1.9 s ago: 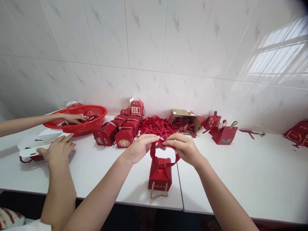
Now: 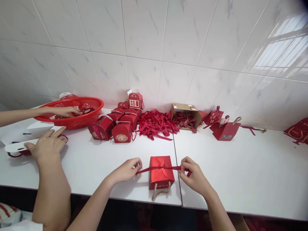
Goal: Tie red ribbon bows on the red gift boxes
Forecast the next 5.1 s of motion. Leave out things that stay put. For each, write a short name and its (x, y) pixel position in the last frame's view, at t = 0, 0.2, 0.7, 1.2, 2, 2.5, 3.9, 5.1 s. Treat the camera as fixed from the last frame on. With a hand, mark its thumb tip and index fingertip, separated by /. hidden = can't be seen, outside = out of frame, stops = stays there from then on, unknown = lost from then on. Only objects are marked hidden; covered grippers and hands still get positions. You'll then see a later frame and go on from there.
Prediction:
red gift box with gold rope handles: (161, 172) (162, 177) (163, 181) (163, 177) (157, 175) (153, 175) (227, 133) (227, 133)
red satin ribbon: (161, 167) (163, 169) (163, 169) (162, 170) (159, 170) (156, 169) (228, 127) (228, 127)
red gift box with red cord handles: (31, 141) (31, 141) (31, 141) (31, 141) (31, 141) (31, 141) (115, 143) (150, 168)
left hand: (144, 167)/(142, 171) (153, 178)/(155, 184) (156, 172)/(165, 171) (151, 167)/(156, 169) (148, 162)/(145, 166) (144, 163)/(147, 160) (104, 142)/(89, 136) (144, 174)/(140, 152)
right hand: (179, 170)/(182, 176) (178, 163)/(179, 171) (163, 173)/(162, 176) (172, 174)/(173, 176) (179, 179)/(177, 170) (184, 162)/(182, 157) (176, 159)/(177, 152) (267, 146)/(256, 142)

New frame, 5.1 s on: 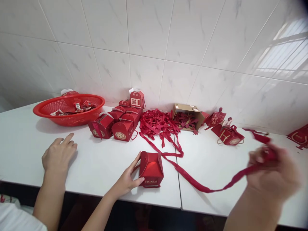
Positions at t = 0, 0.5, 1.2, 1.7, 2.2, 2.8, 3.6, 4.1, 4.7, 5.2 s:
red gift box with red cord handles: (151, 169) (153, 169) (154, 169) (152, 170) (147, 172) (148, 170) (149, 176) (152, 174) (155, 176) (155, 176)
red satin ribbon: (217, 190) (184, 184) (179, 188) (172, 182) (166, 181) (161, 169) (175, 170) (151, 162) (158, 167) (158, 169)
left hand: (144, 175)/(141, 152) (146, 166)/(151, 157) (153, 162)/(158, 159) (150, 160)/(153, 162) (143, 157)/(143, 151) (140, 159)/(142, 153) (142, 158)/(145, 163) (120, 165)/(119, 164) (149, 162)/(143, 169) (149, 163)/(142, 167)
right hand: (275, 151)/(263, 147) (177, 168)/(172, 162) (168, 165)/(163, 166) (162, 161)/(158, 153) (166, 157)/(163, 158) (154, 161)/(151, 160) (147, 163)/(141, 164) (175, 167)/(172, 162) (170, 167)/(166, 169) (168, 169)/(168, 168)

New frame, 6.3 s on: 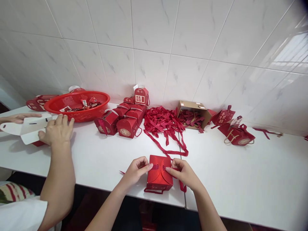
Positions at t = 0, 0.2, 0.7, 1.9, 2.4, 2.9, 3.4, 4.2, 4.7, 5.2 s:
red satin ribbon: (163, 167) (163, 167) (163, 167) (164, 166) (160, 165) (161, 164) (162, 164) (166, 165) (170, 131) (165, 150)
left hand: (154, 163)/(145, 169) (154, 163)/(145, 169) (154, 163)/(144, 169) (143, 163)/(139, 166) (144, 171)/(145, 165) (129, 160)/(130, 156) (130, 142)/(129, 139) (154, 126)/(152, 124) (166, 138)/(161, 139) (161, 146)/(162, 137)
right hand: (166, 168)/(177, 171) (167, 165)/(173, 172) (172, 162)/(177, 174) (188, 165)/(191, 168) (179, 171)/(176, 166) (190, 168)/(193, 172) (202, 151)/(200, 150) (197, 139)/(196, 137) (183, 138)/(182, 136) (175, 149)/(168, 149)

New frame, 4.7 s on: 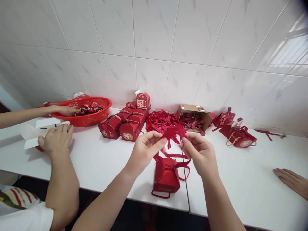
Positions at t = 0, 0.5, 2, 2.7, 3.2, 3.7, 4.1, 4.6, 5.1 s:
red gift box with red cord handles: (167, 176) (166, 176) (168, 179) (169, 176) (173, 183) (172, 184) (173, 181) (176, 187) (178, 185)
red satin ribbon: (172, 133) (167, 152) (168, 170) (173, 167) hidden (185, 172) (183, 168) (186, 173) (189, 176)
left hand: (168, 140)/(164, 141) (164, 148)/(165, 139) (163, 167)/(161, 162) (157, 163)/(153, 165) (166, 169)/(167, 175) (165, 174)/(172, 172) (164, 176)/(172, 172) (168, 174)/(174, 179) (164, 177)/(166, 181)
right hand: (184, 140)/(183, 138) (177, 151)/(171, 151) (171, 185)/(171, 162) (184, 173)/(191, 173) (182, 171)/(189, 184) (166, 174)/(168, 179) (172, 176)/(174, 179) (176, 182)/(176, 180) (180, 179)/(180, 181)

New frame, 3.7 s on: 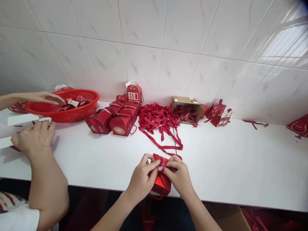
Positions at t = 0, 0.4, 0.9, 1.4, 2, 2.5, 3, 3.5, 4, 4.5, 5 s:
red gift box with red cord handles: (161, 176) (161, 173) (164, 179) (164, 178) (162, 172) (158, 170) (157, 176) (235, 130) stops
red satin ribbon: (163, 166) (163, 163) (164, 166) (164, 169) (162, 166) (158, 163) (157, 171) (239, 125) stops
red gift box with round gold emblem: (121, 125) (121, 125) (121, 125) (121, 125) (121, 125) (121, 125) (121, 125) (121, 125) (135, 150) (155, 171) (157, 171)
red satin ribbon: (157, 145) (157, 145) (157, 145) (157, 145) (157, 145) (157, 145) (157, 145) (157, 145) (168, 155) (190, 193) (173, 164)
left hand: (157, 167)/(163, 164) (155, 169)/(163, 164) (160, 166)/(165, 170) (156, 169)/(157, 173) (155, 162)/(149, 168) (152, 163)/(146, 166) (140, 151)/(139, 140) (126, 125)/(112, 116) (130, 153)/(130, 138) (143, 171)/(159, 158) (156, 163)/(164, 160)
right hand: (158, 166)/(160, 171) (163, 167)/(165, 170) (167, 173)/(168, 171) (171, 170)/(171, 172) (179, 167)/(179, 167) (180, 166)/(177, 161) (172, 190)/(171, 161) (192, 157)/(195, 148) (171, 165)/(170, 169) (208, 175)/(206, 176) (170, 163)/(166, 165)

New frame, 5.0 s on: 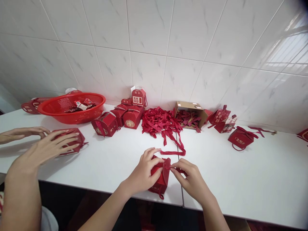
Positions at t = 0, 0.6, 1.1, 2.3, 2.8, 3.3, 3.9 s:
red satin ribbon: (178, 170) (173, 170) hidden (151, 165) (160, 170) (161, 170) (161, 167)
left hand: (159, 168)/(167, 165) (157, 159)/(161, 161) (147, 163)/(145, 159) (117, 162)/(117, 163) (153, 164)/(146, 171) (140, 166)/(136, 179) (142, 166)/(142, 164)
right hand: (173, 169)/(169, 170) (165, 163)/(160, 158) (227, 198)/(208, 194) (190, 169)/(184, 168) (174, 168)/(179, 172) (184, 177)/(187, 181) (190, 169)/(190, 169)

